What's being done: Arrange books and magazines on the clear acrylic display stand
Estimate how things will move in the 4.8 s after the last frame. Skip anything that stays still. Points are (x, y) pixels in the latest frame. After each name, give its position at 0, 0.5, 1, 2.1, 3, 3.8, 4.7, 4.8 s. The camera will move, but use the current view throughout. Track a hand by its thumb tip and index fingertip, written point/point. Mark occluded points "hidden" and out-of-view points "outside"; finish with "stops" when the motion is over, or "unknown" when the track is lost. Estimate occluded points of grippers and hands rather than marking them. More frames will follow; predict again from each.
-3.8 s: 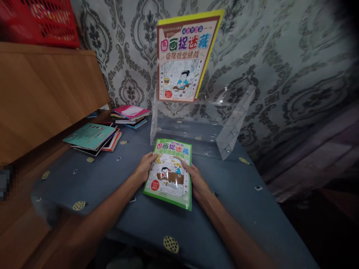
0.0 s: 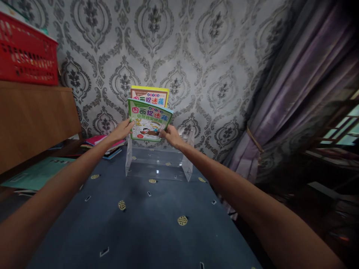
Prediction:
green picture puzzle book: (149, 122) (148, 122) (148, 127) (147, 127) (148, 131) stops
teal Journey to the West book: (38, 173) (38, 173) (38, 173) (38, 173) (38, 173) (51, 172) stops
left hand: (136, 122)/(138, 123) (136, 122)/(138, 123) (136, 126)/(136, 127) (132, 128)/(131, 126) (131, 135)/(133, 132) (59, 190)/(56, 173) (62, 173)/(59, 174) (62, 172)/(59, 173)

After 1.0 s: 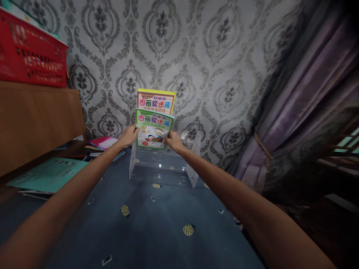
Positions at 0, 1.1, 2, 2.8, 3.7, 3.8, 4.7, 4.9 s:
teal Journey to the West book: (48, 174) (48, 174) (48, 174) (55, 173) (57, 171) (57, 171) (60, 183) (58, 178)
thin lime green book: hidden hidden hidden hidden (77, 174) (76, 174) (80, 183) (81, 185)
left hand: (141, 129)/(141, 129) (137, 131)/(136, 128) (136, 138)/(137, 135) (62, 191)/(60, 174) (66, 174)/(63, 175) (66, 174)/(63, 174) (74, 192)/(77, 181) (72, 186)/(74, 178)

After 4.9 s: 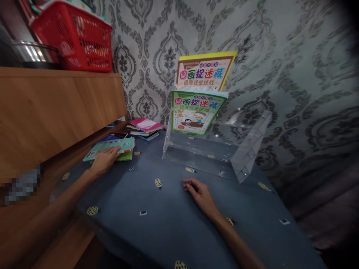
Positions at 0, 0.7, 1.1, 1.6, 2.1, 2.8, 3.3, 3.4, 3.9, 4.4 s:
teal Journey to the West book: (111, 148) (152, 181) (154, 188) (166, 198) (168, 205) stops
thin lime green book: (125, 156) (122, 177) (122, 177) (130, 174) (130, 173) (131, 170) (131, 170) (131, 170) (112, 127) (111, 145)
left hand: (119, 155)/(121, 150) (159, 198)/(167, 190) (161, 208)/(167, 197) (130, 188)/(133, 178) (135, 186)/(137, 176) (141, 176)/(150, 168) (141, 177)/(153, 168) (140, 177)/(150, 168) (105, 126)/(106, 124) (108, 154)/(114, 148)
right hand: (185, 183)/(181, 184) (184, 192)/(176, 183) (180, 203)/(169, 193) (196, 216)/(183, 205) (203, 223)/(187, 213) (204, 224)/(187, 215) (203, 225)/(186, 216) (203, 225)/(186, 216) stops

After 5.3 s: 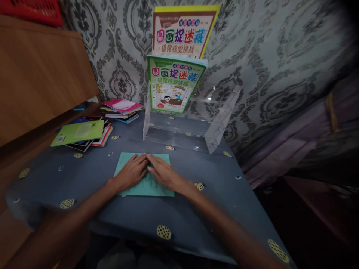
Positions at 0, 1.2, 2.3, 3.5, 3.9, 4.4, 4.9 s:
teal Journey to the West book: (144, 175) (143, 178) (138, 189) stops
left hand: (147, 169)/(152, 159) (123, 172)/(125, 161) (116, 149)/(121, 146) (128, 151)/(131, 149) (128, 151)/(131, 150) (131, 155)/(132, 152) (143, 239)/(149, 207)
right hand: (150, 169)/(145, 155) (161, 170)/(165, 159) (115, 183)/(115, 174) (128, 183)/(131, 165) (110, 236)/(114, 198) (146, 223)/(148, 189) (147, 223)/(148, 190)

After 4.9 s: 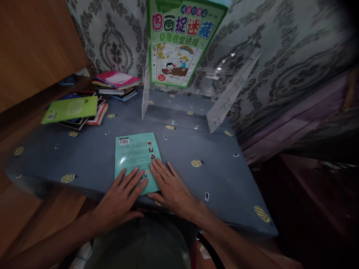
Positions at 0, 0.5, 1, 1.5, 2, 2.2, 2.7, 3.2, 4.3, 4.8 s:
teal Journey to the West book: (138, 164) (137, 168) (142, 174) (131, 148) (134, 154) stops
left hand: (143, 207)/(148, 181) (116, 194)/(132, 183) (108, 187)/(122, 174) (114, 113)/(112, 116) (118, 135)/(122, 130) (117, 137)/(122, 130) (115, 137)/(121, 130) (118, 136)/(121, 130) (149, 169)/(155, 161) (123, 148)/(118, 139)
right hand: (146, 194)/(147, 166) (149, 202)/(146, 171) (164, 177)/(158, 163) (148, 155)/(150, 163) (140, 152)/(140, 154) (116, 155)/(114, 147) (117, 147)/(120, 133) (145, 135)/(142, 128) (140, 144)/(144, 133) (140, 167)/(143, 151)

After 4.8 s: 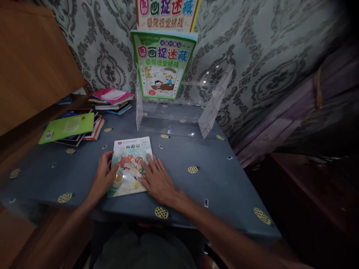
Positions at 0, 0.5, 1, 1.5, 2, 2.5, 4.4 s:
teal Journey to the West book: (131, 165) (130, 164) (139, 156) (145, 156) (145, 157) (144, 159) (144, 139)
left hand: (120, 161)/(115, 152) (115, 156)/(117, 150) (124, 143)/(132, 143) (125, 140)/(134, 142) (124, 141)/(133, 145) (132, 144)/(138, 145) (114, 125)/(119, 135)
right hand: (138, 179)/(140, 162) (139, 178)/(141, 160) (149, 161)/(156, 144) (159, 151)/(153, 148) (164, 148)/(155, 148) (166, 149)/(150, 157) (163, 129)/(156, 126)

